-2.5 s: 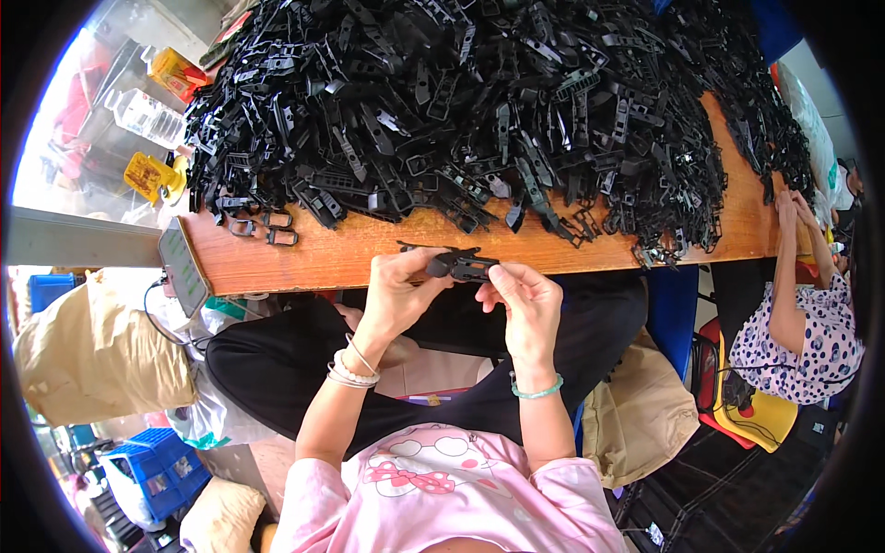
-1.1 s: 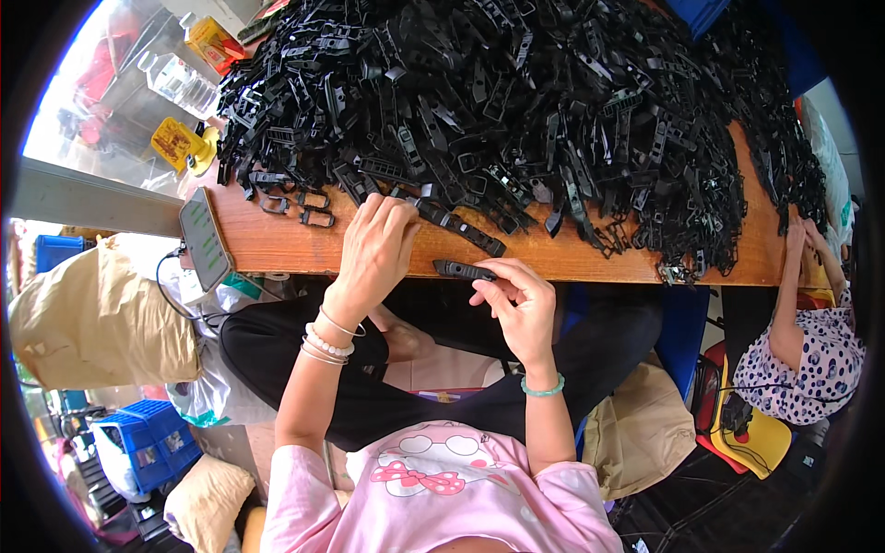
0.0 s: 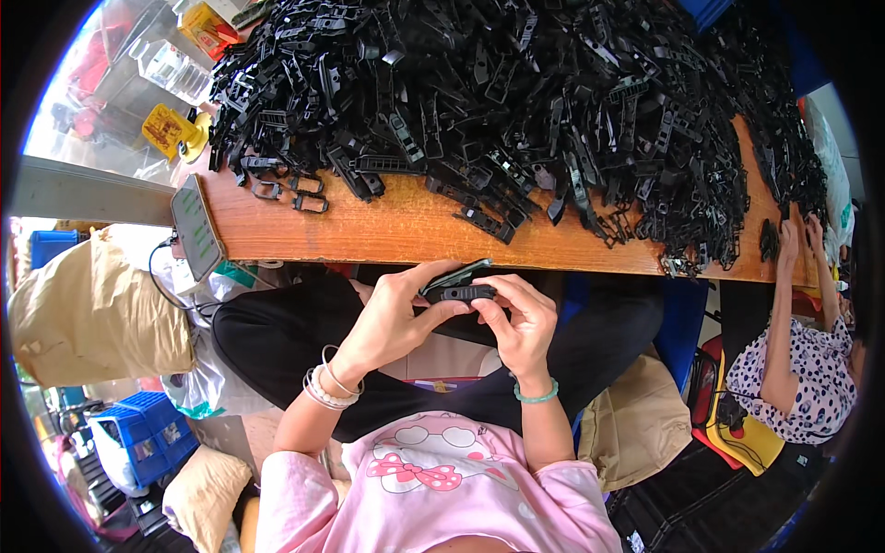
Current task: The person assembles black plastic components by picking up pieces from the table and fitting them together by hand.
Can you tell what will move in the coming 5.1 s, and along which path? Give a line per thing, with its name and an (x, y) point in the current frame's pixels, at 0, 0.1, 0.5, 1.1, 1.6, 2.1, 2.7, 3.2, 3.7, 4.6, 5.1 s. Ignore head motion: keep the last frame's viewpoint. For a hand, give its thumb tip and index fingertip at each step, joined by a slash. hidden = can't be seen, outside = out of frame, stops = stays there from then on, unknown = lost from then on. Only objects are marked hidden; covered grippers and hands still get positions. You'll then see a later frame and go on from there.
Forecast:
black plastic buckle assembly: (463, 293) (466, 297) (465, 321) hidden hidden hidden hidden hidden hidden hidden hidden
black ribbed plastic strap: (456, 275) (458, 276) (458, 309) hidden hidden hidden hidden hidden hidden hidden hidden
black buckle frame: (310, 203) (310, 203) (310, 203) (303, 206) (425, 268) (504, 306) (525, 285) (502, 283) (473, 285) (438, 244) (452, 268)
small black buckle loop: hidden hidden hidden hidden (594, 253) (513, 309) hidden hidden hidden hidden hidden
black plastic lever piece: (485, 224) (485, 224) (485, 224) (485, 224) (485, 224) (485, 224) (496, 262) (486, 278) (462, 282) (428, 241) (440, 268)
black ribbed plastic strap: hidden hidden hidden hidden hidden hidden hidden hidden hidden (375, 168) (422, 249)
left hand: (458, 305)/(453, 261) (460, 311)/(451, 268) (458, 339)/(456, 297) (305, 217)/(311, 204) (426, 280)/(422, 257) (492, 305)/(502, 292) (489, 258)/(491, 241) (509, 290)/(499, 281) (393, 193)/(397, 185) (381, 175)/(373, 148) (403, 276)/(413, 239)
right hand: (473, 299)/(476, 280) (477, 302)/(481, 283) (474, 321)/(480, 280) (496, 304)/(493, 287) (588, 272)/(595, 265) (510, 325)/(511, 310) (543, 293)/(537, 288) (511, 293)/(522, 282) (490, 291)/(488, 280) (450, 250)/(453, 240) (474, 272)/(472, 256)

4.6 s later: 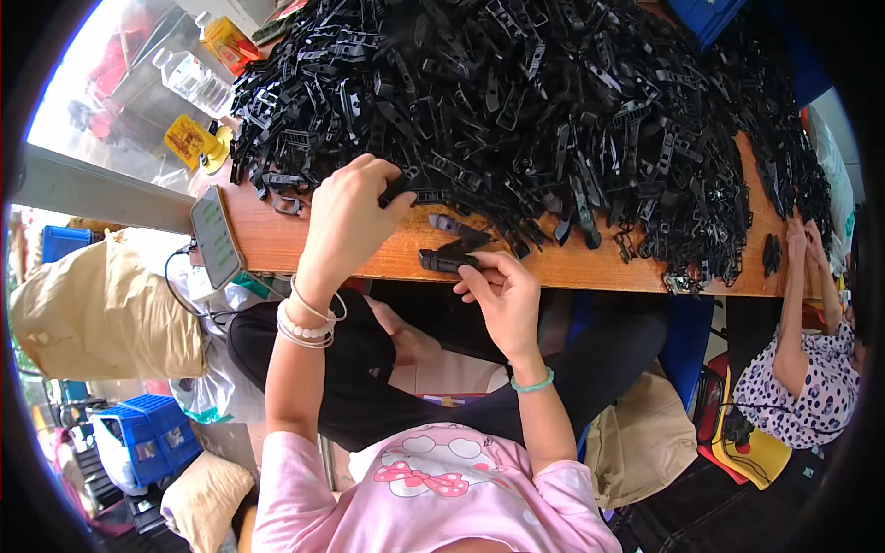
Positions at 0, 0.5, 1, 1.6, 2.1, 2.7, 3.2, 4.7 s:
black buckle frame: (451, 263) (464, 285) (469, 317) hidden hidden hidden hidden hidden
black buckle frame: (325, 201) (325, 201) (325, 201) (320, 204) (405, 262) (479, 348) (487, 328) (452, 323)
black plastic lever piece: (441, 260) (453, 285) (461, 317) hidden hidden hidden hidden hidden
black ribbed plastic strap: (393, 189) (435, 267) (460, 301) hidden hidden hidden hidden hidden
small black buckle loop: hidden hidden hidden hidden (614, 253) (485, 338) hidden hidden
black plastic lever piece: (467, 243) (467, 243) (467, 243) (467, 243) (467, 243) (467, 243) (467, 243) (442, 320)
left hand: (398, 197)/(391, 170) (417, 292)/(427, 258) (458, 332)/(460, 290) (319, 216)/(325, 202) (412, 270)/(408, 246) (467, 325)/(499, 319) (479, 312)/(492, 304) (373, 183)/(356, 194)
right hand: (461, 269)/(465, 259) (484, 290)/(483, 274) (481, 314)/(485, 288) (505, 321)/(500, 309) (604, 277)/(609, 272) (511, 343)/(502, 332) (489, 350)/(497, 330) (474, 327)/(471, 312)

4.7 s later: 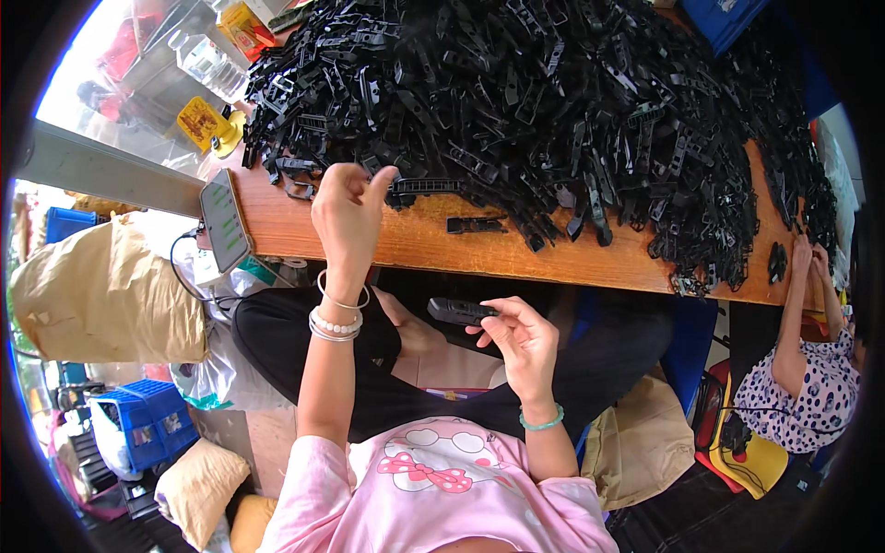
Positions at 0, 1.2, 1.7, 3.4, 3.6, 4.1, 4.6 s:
black buckle frame: (299, 189) (299, 189) (293, 190) (518, 311) (537, 302) (504, 286) (494, 289)
black plastic lever piece: (454, 310) (466, 324) hidden hidden hidden hidden hidden
black ribbed plastic strap: (426, 187) (473, 312) hidden hidden hidden hidden hidden
black plastic lever piece: (476, 224) (476, 224) (476, 224) (476, 224) (474, 223) (495, 278) (485, 286)
left hand: (389, 171)/(372, 180) (476, 341)/(481, 302) (288, 205)/(286, 190) (492, 312)/(494, 282) (446, 236)/(446, 220) (479, 275)/(481, 288) (431, 232)/(417, 234)
right hand: (485, 318)/(482, 303) (497, 316)/(498, 296) (519, 315)/(519, 298) (513, 332)/(517, 318) (534, 317)/(537, 314) (510, 296)/(519, 295) (504, 303)/(505, 286)

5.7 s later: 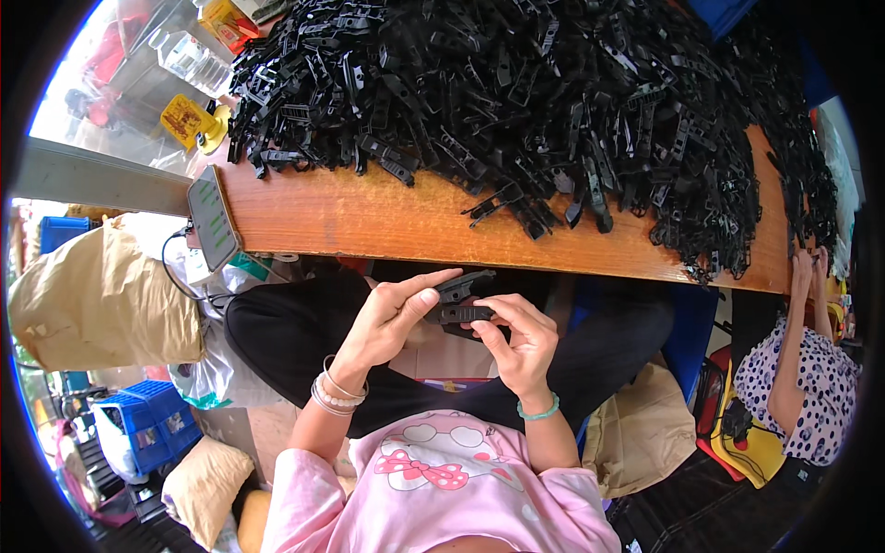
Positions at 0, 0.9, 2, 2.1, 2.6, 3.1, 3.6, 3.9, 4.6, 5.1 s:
black ribbed plastic strap: (460, 285) (458, 312) hidden hidden hidden hidden hidden hidden hidden hidden
black buckle frame: hidden hidden hidden hidden (363, 194) (418, 201) (436, 194) (434, 230) hidden hidden
heap of small black buckle loops: (705, 224) (705, 224) (705, 224) (705, 224) (705, 224) (705, 224) (705, 224) (705, 224) (705, 224) (674, 207)
left hand: (436, 292)/(451, 269) (461, 335)/(464, 302) (303, 180)/(303, 160) (301, 193)/(306, 173) (379, 206)/(369, 195) (415, 214)/(421, 205) (426, 202)/(434, 197) (431, 245)/(433, 228) (663, 348)/(684, 337) (678, 284)/(693, 275)
right hand: (471, 321)/(476, 299) (485, 317)/(489, 291) (434, 279)/(429, 266) (442, 276)/(438, 264) (487, 256)/(486, 244) (574, 258)/(578, 247) (600, 273)/(601, 262) (653, 287)/(657, 280) (760, 253)/(760, 237) (711, 192)/(723, 172)

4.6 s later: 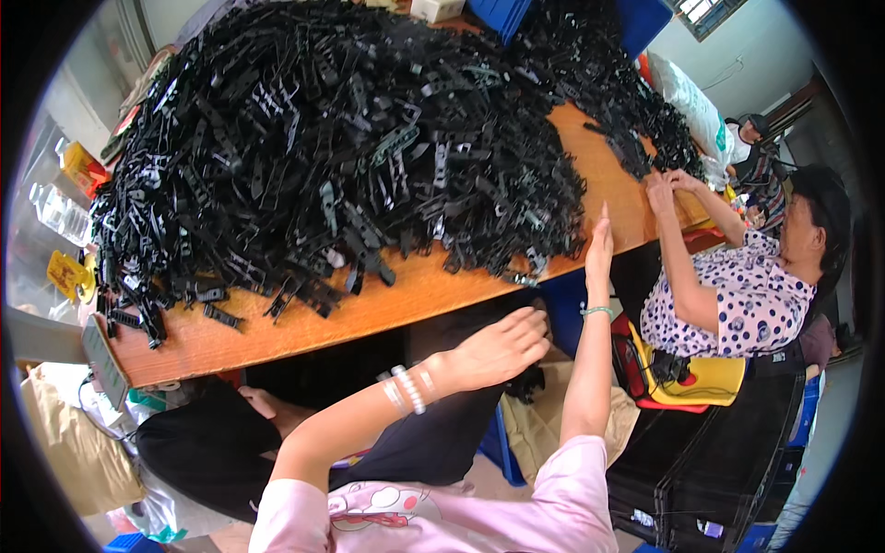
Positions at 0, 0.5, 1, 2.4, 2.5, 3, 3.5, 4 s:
heap of small black buckle loops: (526, 228) (473, 225) (457, 238) (449, 242) (450, 246) (440, 258) (422, 255) (422, 255)
left hand: (519, 356)/(536, 337) (506, 293)/(520, 278) (457, 324)/(474, 306) (399, 313)/(413, 294) (401, 321)/(416, 302) (400, 341)/(413, 326) (388, 393)/(399, 376) (393, 377)/(385, 352)
right hand: (599, 218)/(598, 202) (507, 192)/(520, 166) (520, 198)/(520, 193) (455, 250)/(495, 225) (462, 257)/(500, 231) (469, 286)/(497, 256) (429, 287)/(405, 267) (426, 311)/(442, 288)

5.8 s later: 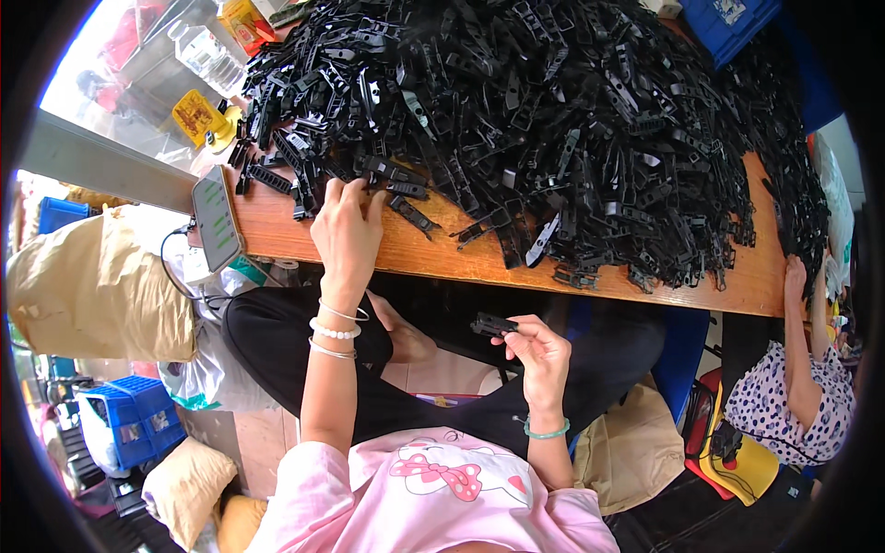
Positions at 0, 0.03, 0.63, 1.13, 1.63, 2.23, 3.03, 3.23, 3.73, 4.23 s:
black buckle frame: (494, 326) (493, 326) (471, 319) (494, 315) (589, 302) (517, 311) (469, 318) (443, 316) (454, 315) (481, 313)
small black plastic piece: hidden hidden (373, 223) (224, 327) hidden hidden hidden hidden hidden hidden
black plastic lever piece: hidden hidden (334, 191) (334, 191) (334, 191) (334, 191) (331, 215) (429, 307) (444, 311) (470, 312)
left hand: (370, 195)/(362, 187) (370, 194)/(361, 187) (380, 217)/(373, 224) (216, 304)/(231, 309) (353, 288)/(355, 286) (303, 228)/(304, 223) (323, 237)/(327, 234) (401, 298)/(418, 300) (424, 290)/(451, 306) (456, 277)/(456, 290)
right hand: (506, 334)/(502, 330) (503, 334)/(500, 330) (483, 326)/(479, 322) (508, 318)/(499, 316) (606, 311)/(590, 300) (531, 319)/(520, 313) (482, 328)/(477, 323) (465, 320)/(461, 317) (468, 322)/(472, 323) (493, 322)/(495, 304)

